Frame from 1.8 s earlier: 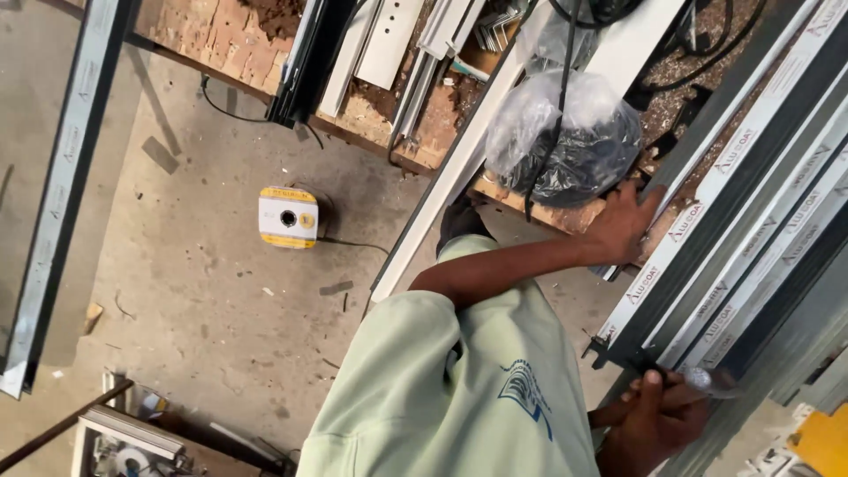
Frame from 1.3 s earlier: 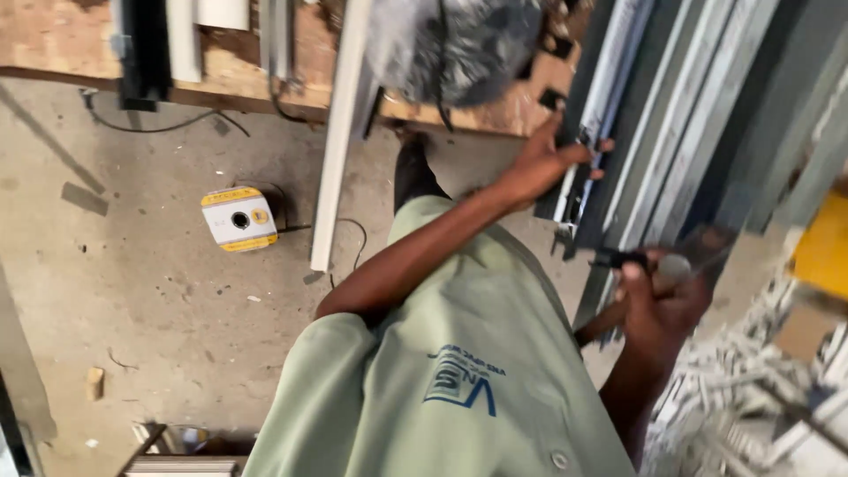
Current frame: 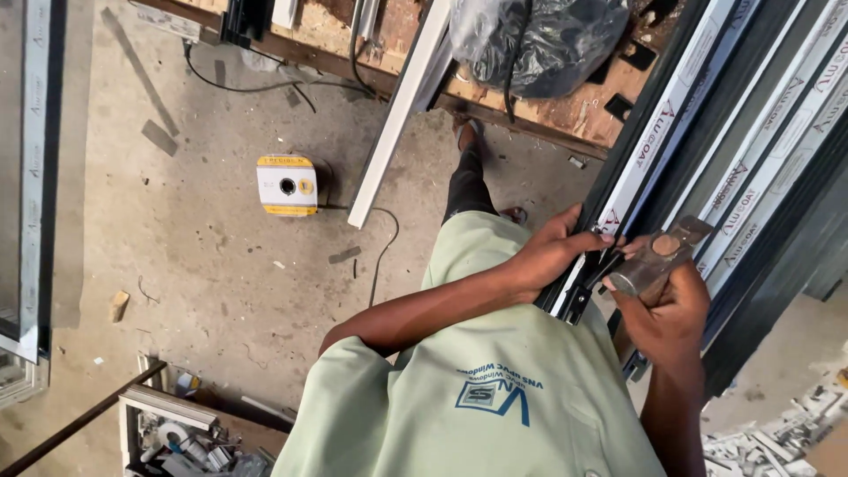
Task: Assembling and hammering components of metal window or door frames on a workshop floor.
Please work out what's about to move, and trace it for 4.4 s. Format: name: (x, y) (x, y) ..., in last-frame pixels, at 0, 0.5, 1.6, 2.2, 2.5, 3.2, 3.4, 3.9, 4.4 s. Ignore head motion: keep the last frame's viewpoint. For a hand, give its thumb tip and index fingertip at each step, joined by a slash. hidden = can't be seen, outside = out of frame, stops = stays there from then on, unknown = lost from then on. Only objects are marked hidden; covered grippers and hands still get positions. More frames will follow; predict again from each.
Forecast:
wooden-handled hammer: (656, 272) (657, 273) (645, 278) (637, 325) (650, 321) (619, 253) (591, 266) (601, 257) (617, 237)
dark aluminium profile with white film: (656, 139) (630, 189) (597, 227) (592, 238) (583, 235) (575, 215) (581, 218) (568, 234) (574, 215)
black plastic forked end cap: (604, 266) (604, 265) (592, 275) (574, 301) (556, 300) (534, 303) (535, 311) (536, 310) (529, 314)
left hand: (610, 236)/(616, 221) (611, 237)/(619, 225) (597, 236)/(601, 226) (596, 239)/(601, 235) (579, 232)/(588, 232) (558, 227)/(574, 229) (563, 228)/(581, 226) (562, 225)/(578, 238) (558, 219)/(574, 237)
right hand: (605, 280)/(633, 250) (608, 274)/(638, 256) (604, 275)/(625, 256) (580, 299)/(606, 294) (587, 304)/(614, 304) (613, 283)/(618, 255) (597, 295)/(607, 267) (605, 283)/(616, 263) (611, 258)/(616, 235)

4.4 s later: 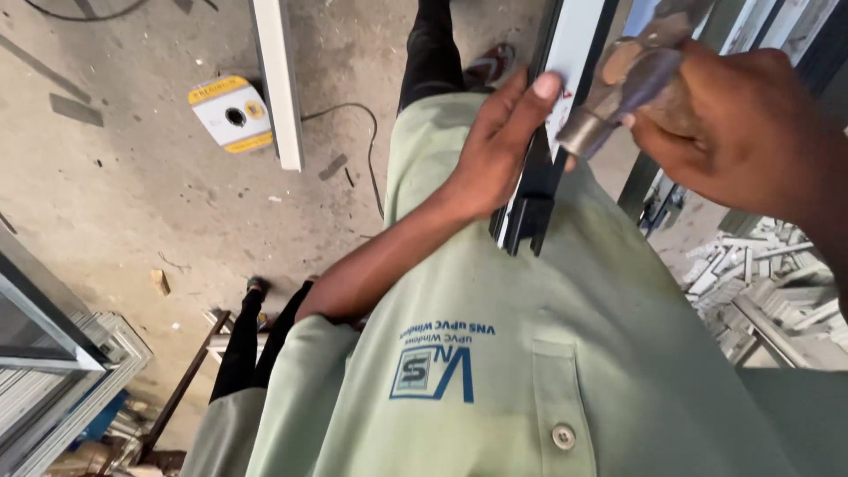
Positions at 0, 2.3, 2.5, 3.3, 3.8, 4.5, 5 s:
wooden-handled hammer: (636, 90) (738, 204) (804, 77) outside outside (702, 126) (633, 151)
dark aluminium profile with white film: (567, 66) (744, 24) outside outside outside (792, 29) (712, 34)
black plastic forked end cap: hidden hidden hidden (543, 37) outside (601, 38) outside
right hand: (630, 124)/(635, 87) (721, 175)/(748, 146) (799, 28)/outside outside outside outside (701, 39)/(707, 12)

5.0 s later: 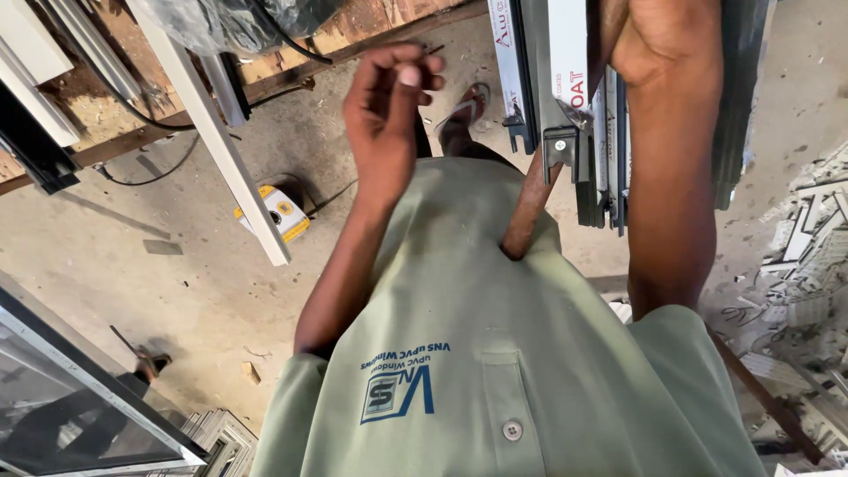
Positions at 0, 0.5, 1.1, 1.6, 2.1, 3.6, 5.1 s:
wooden-handled hammer: (543, 172) (593, 56) (522, 192) (553, 106) (673, 273) (773, 254) (467, 300)
dark aluminium profile with white film: (563, 60) (555, 39) (563, 132) (696, 195) (836, 104) outside (539, 197)
black plastic forked end cap: (421, 64) (535, 112) hidden hidden hidden (542, 153) (542, 153)
left hand: (415, 74)/(422, 58) (571, 187)/(579, 113) (558, 90)/(559, 81) (493, 118)/(488, 76) (449, 134)/(455, 107) (414, 48)/(415, 49) (523, 233)/(516, 222)
right hand: (555, 67)/(551, 45) (539, 104)/(536, 78) (505, 40)/outside (537, 36)/outside (679, 241)/(687, 219) (753, 258)/(745, 260) (455, 310)/(451, 307)

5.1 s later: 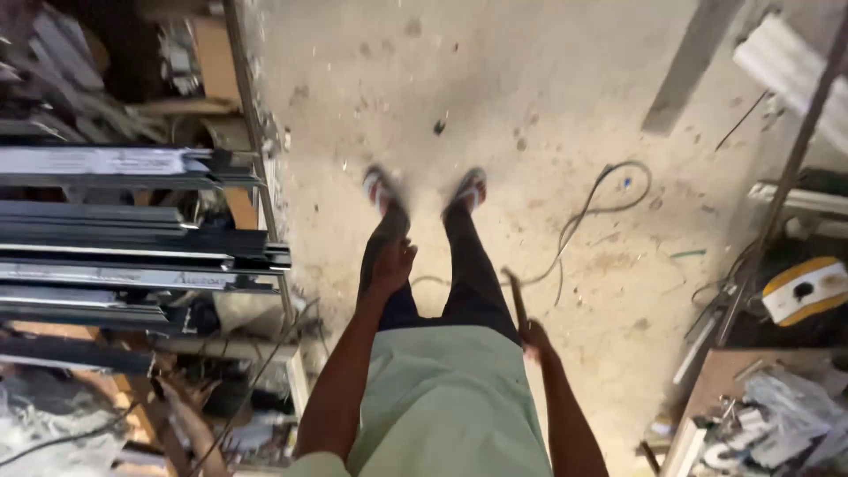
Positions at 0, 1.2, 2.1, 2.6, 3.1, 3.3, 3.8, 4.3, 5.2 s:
wooden-handled hammer: (519, 307) (472, 177) (492, 239) (530, 362) (112, 427) outside outside outside outside
dark aluminium profile with white film: (60, 354) (60, 354) (60, 354) (60, 354) (60, 354) (63, 374) outside outside outside
black plastic forked end cap: (439, 127) hidden (482, 291) (446, 402) (141, 446) (75, 430) outside outside outside
left hand: (414, 253)/(406, 251) (438, 134)/(438, 135) (493, 287)/(485, 280) (449, 380)/(453, 364) (139, 414)/(130, 417) (151, 376)/(153, 360) (46, 427)/(54, 408) (8, 476)/(12, 454) (42, 460)/(50, 445)
right hand: (516, 332)/(518, 328) (462, 224)/(477, 220) unknown

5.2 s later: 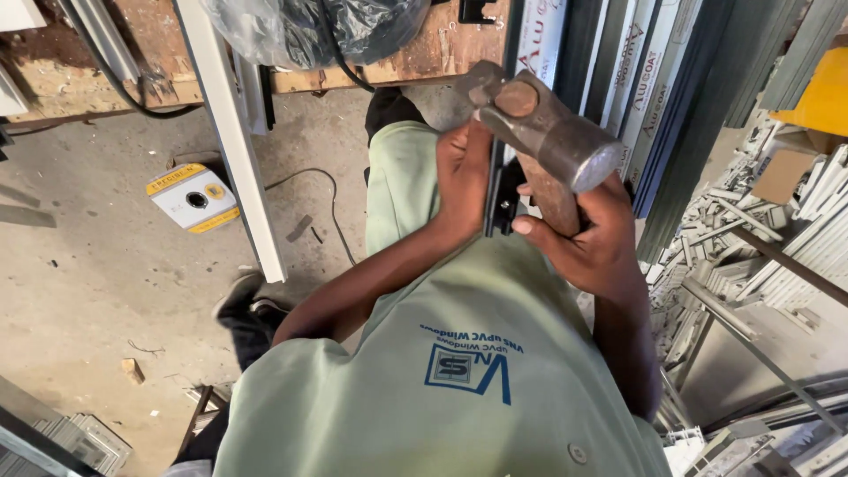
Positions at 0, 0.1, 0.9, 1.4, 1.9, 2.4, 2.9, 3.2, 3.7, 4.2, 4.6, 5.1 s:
wooden-handled hammer: (543, 159) (555, 150) (546, 123) (607, 88) (535, 123) (516, 124) (566, 77) (532, 112) (578, 168) (606, 193) (600, 204) (555, 170)
dark aluminium profile with white film: (533, 46) (522, 39) (481, 71) (464, 77) (465, 66) (474, 69) (452, 83) (431, 62) outside outside outside outside
black plastic forked end cap: (505, 196) (499, 196) (467, 196) (460, 197) (458, 196) (460, 209) (442, 210) (412, 205) (392, 201) (417, 195) (436, 191) hidden
left hand: (483, 114)/(518, 140) (472, 112)/(511, 140) (462, 100)/(499, 105) (459, 96)/(492, 115) (465, 95)/(500, 98) (467, 104)/(497, 114) (450, 109)/(482, 114) (384, 90)/(438, 119) (416, 175)/(401, 102) (419, 162)/(421, 159) (458, 201)/(427, 177) (270, 175)/(207, 137)
right hand: (516, 218)/(533, 170) (525, 219)/(546, 171) (551, 165)/(574, 129) (572, 140)/(586, 113) (551, 144)/(552, 126) (562, 120)/(578, 124) (566, 147)/(569, 132) (519, 158)/(519, 126) (555, 196)/(560, 180) (586, 217)/(584, 199) (582, 226)/(583, 213) (530, 189)/(534, 177)

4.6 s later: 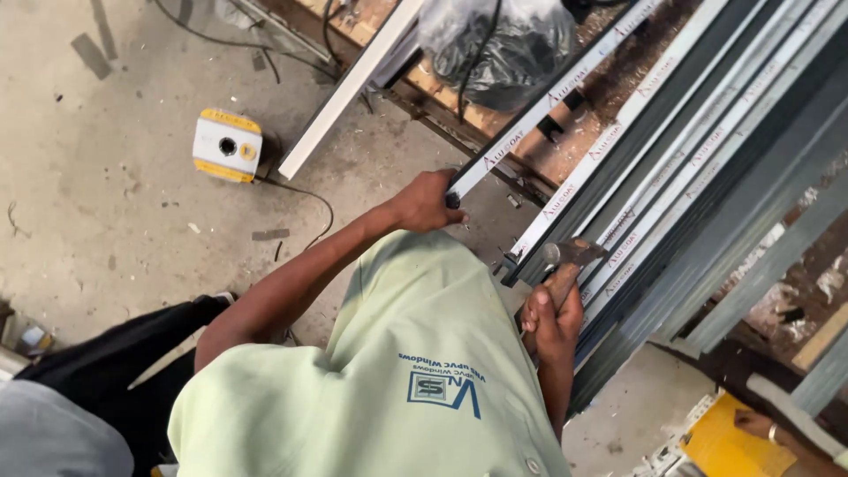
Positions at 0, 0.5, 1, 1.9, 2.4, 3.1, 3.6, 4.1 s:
wooden-handled hammer: (560, 281) (552, 212) (521, 138) (602, 297) (597, 360) (625, 356) (605, 413) outside
dark aluminium profile with white film: (563, 86) outside outside outside stops
black plastic forked end cap: (550, 129) (550, 129) (550, 129) (550, 129) (566, 129) (602, 323) (593, 380) (536, 453)
dark aluminium profile with white film: (636, 119) (636, 119) (636, 119) (636, 119) (636, 119) (636, 119) (626, 175) (638, 150)
left hand: (462, 216)/(452, 188) (382, 73)/(371, 26) outside (514, 121)/(533, 96) (554, 133)/(567, 127) (593, 307)/(591, 314) (537, 258)/(573, 252) (541, 253)/(561, 238)
right hand: (539, 290)/(543, 285) (527, 216)/(533, 214) (496, 143)/(505, 140) (575, 278)/(585, 286) (579, 344)/(586, 350) (595, 322)/(620, 340) (598, 379)/(610, 406) (536, 445)/(534, 474)

